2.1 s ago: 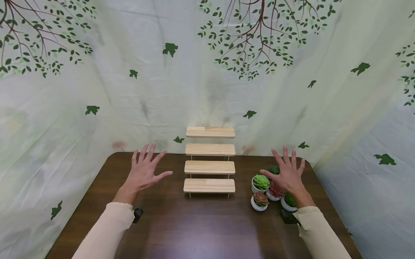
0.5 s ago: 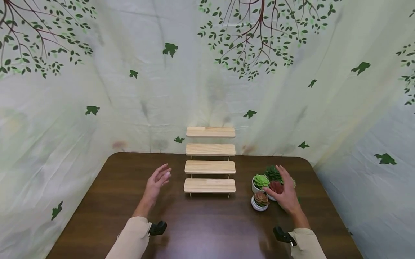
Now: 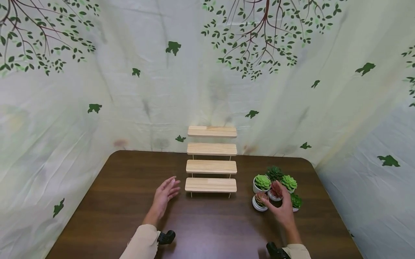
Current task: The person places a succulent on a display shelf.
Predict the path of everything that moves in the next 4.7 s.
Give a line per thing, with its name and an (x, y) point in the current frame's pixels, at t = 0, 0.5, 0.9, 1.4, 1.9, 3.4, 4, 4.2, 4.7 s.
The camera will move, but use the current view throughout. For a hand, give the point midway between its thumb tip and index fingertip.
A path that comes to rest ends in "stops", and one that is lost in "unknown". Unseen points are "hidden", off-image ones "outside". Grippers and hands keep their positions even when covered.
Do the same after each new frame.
brownish-orange succulent in white pot: (260, 201) (260, 201) (260, 201) (260, 201) (261, 201) (257, 199) (243, 188) (238, 186) (225, 181)
left hand: (169, 178) (176, 186) (178, 187) (180, 187) stops
right hand: (264, 190) (262, 201) (260, 202) (258, 202) (255, 201) (251, 200) (238, 190) (232, 186) (219, 181)

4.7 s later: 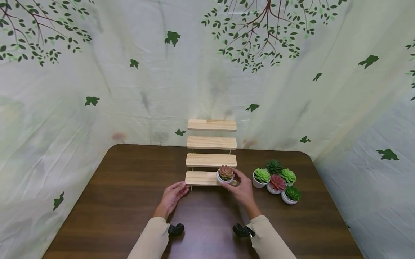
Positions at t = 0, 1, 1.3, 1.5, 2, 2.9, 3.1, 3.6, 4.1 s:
brownish-orange succulent in white pot: (225, 175) (203, 173) (199, 174) (197, 175) (194, 175) stops
right hand: (219, 175) (197, 174) (193, 175) (192, 176) (189, 176) (188, 175) (189, 175) (206, 174) (228, 170)

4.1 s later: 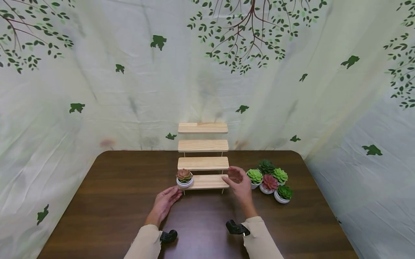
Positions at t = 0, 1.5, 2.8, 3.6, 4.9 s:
deep green succulent in white pot: (283, 194) (283, 194) (283, 194) (284, 195) (265, 196)
right hand: (220, 172) (279, 178) (277, 193) (277, 194) (257, 196)

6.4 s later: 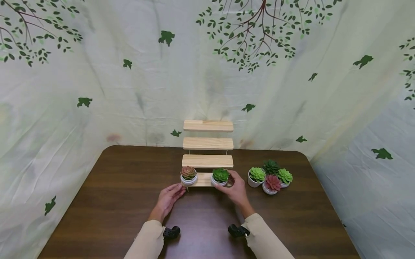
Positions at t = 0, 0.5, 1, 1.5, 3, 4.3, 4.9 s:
deep green succulent in white pot: (220, 177) (211, 176) (207, 175) stops
right hand: (213, 178) (205, 177) (202, 177) (201, 176) (255, 178) (267, 188) (265, 188)

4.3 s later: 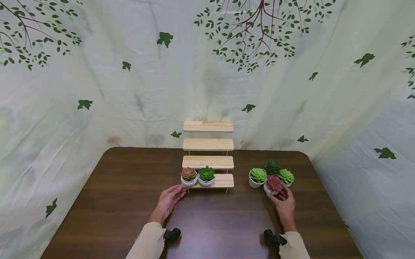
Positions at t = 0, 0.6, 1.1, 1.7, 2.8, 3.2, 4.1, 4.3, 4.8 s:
pink-red succulent in white pot: (274, 186) (273, 186) (274, 188) (269, 193) (247, 186) (238, 180) (227, 178) (225, 177) (225, 175)
right hand: (268, 188) (267, 188) (266, 191) (262, 195) (240, 187) (232, 181) (221, 179) stops

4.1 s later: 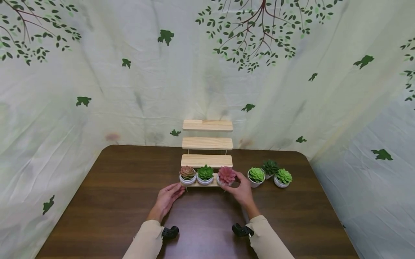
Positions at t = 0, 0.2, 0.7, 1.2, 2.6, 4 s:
right hand: (220, 178) (219, 177) (218, 176) (222, 177) (253, 183) (248, 178)

